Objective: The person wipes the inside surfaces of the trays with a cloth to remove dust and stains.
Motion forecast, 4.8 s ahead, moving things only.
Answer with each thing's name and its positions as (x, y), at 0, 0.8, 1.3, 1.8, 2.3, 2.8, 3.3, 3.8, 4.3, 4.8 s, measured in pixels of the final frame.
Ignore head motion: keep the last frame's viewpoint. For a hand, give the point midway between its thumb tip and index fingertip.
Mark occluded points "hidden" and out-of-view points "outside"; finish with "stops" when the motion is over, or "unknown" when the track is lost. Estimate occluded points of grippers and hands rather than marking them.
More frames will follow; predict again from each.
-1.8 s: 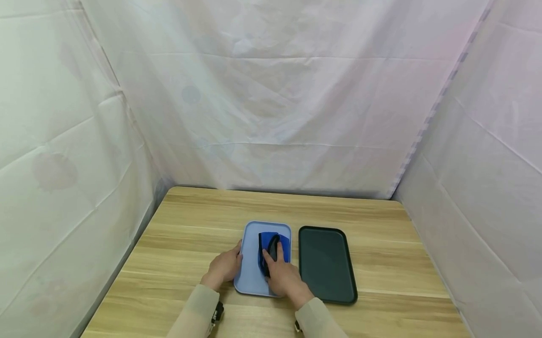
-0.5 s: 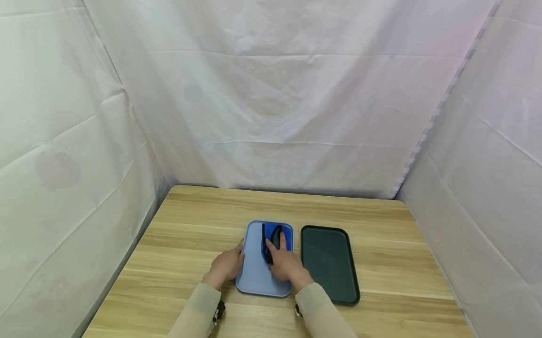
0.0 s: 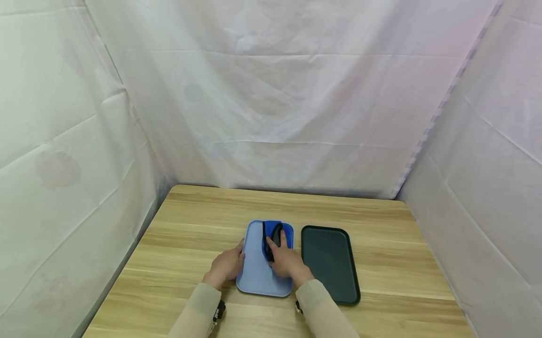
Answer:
blue cloth with black trim: (277, 238) (274, 238) (271, 237) (268, 236) (265, 237) (262, 236) (260, 236) (260, 238) (260, 240) (259, 243)
right hand: (266, 252) (262, 251) (259, 251) (256, 250) (253, 248) (250, 248) (249, 247) (249, 249) (249, 252) (248, 256)

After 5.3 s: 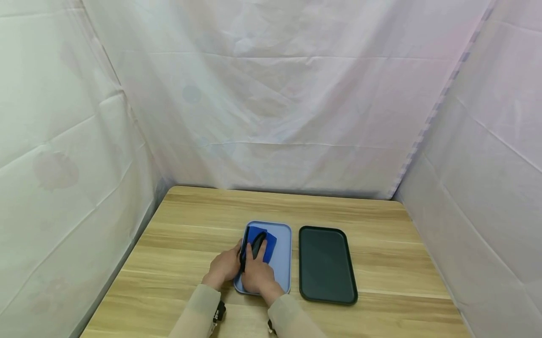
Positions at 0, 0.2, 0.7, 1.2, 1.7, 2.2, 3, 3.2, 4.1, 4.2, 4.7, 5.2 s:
blue cloth with black trim: (257, 246) (258, 247) (257, 250) (257, 253) (258, 254) (258, 255) (263, 256) (265, 257) (272, 257) stops
right hand: (245, 259) (245, 260) (244, 264) (244, 266) (243, 270) (245, 272) (252, 273) (254, 274) (262, 274) stops

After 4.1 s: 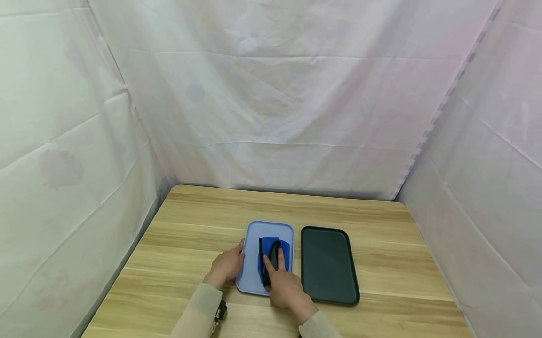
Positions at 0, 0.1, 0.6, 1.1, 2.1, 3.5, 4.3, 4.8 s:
blue cloth with black trim: (274, 257) (274, 257) (275, 257) (275, 254) (276, 245) (275, 239) (271, 238) (268, 237)
right hand: (263, 274) (264, 274) (264, 273) (264, 271) (266, 260) (266, 252) (260, 251) (258, 250)

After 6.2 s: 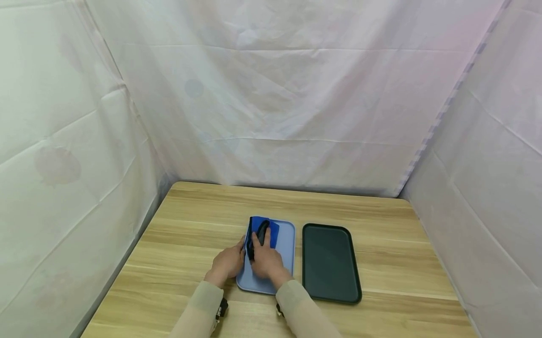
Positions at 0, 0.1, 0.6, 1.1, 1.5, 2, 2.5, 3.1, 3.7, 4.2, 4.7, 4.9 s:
blue cloth with black trim: (262, 236) (262, 236) (262, 239) (262, 241) (262, 244) (261, 248) (260, 251) (261, 251) (263, 247) (269, 244) (282, 245) (290, 245)
left hand: (244, 246) (244, 246) (244, 246) (244, 246) (243, 246) (243, 245) (243, 246) (243, 246) (240, 249) (242, 251) (263, 260) (271, 263)
right hand: (252, 248) (251, 248) (251, 250) (250, 253) (250, 256) (248, 260) (246, 265) (247, 263) (252, 260) (260, 256) (275, 258) (284, 257)

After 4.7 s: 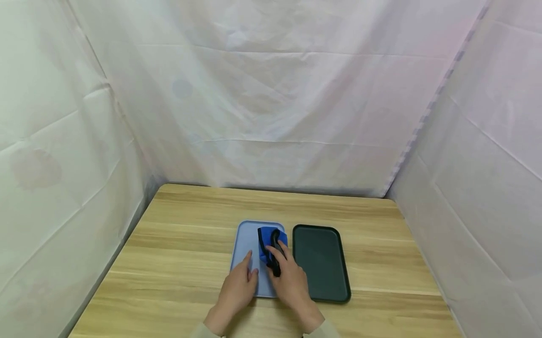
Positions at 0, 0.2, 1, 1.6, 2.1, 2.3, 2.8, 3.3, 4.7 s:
blue cloth with black trim: (273, 246) (281, 246) (320, 242) (321, 242) (325, 244) (324, 244) (324, 243) (324, 244) (320, 244)
left hand: (254, 262) (262, 265) (292, 269) (294, 279) (298, 277) stops
right hand: (266, 259) (274, 258) (313, 252) (314, 252) (319, 245) stops

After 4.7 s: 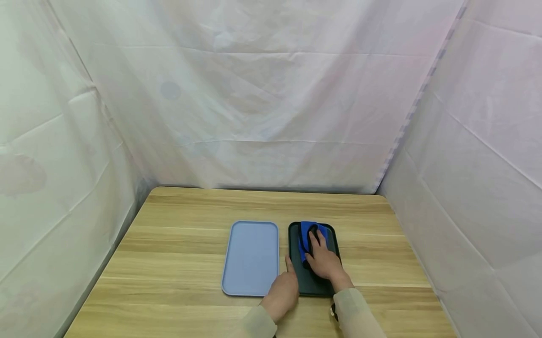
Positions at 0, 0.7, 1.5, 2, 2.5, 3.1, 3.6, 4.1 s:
blue cloth with black trim: (313, 241) (307, 241) (306, 241) (307, 245) (307, 247) (307, 250) (308, 253) (310, 256)
right hand: (308, 245) (301, 244) (301, 246) (301, 251) (301, 255) (300, 259) (301, 261) (307, 266)

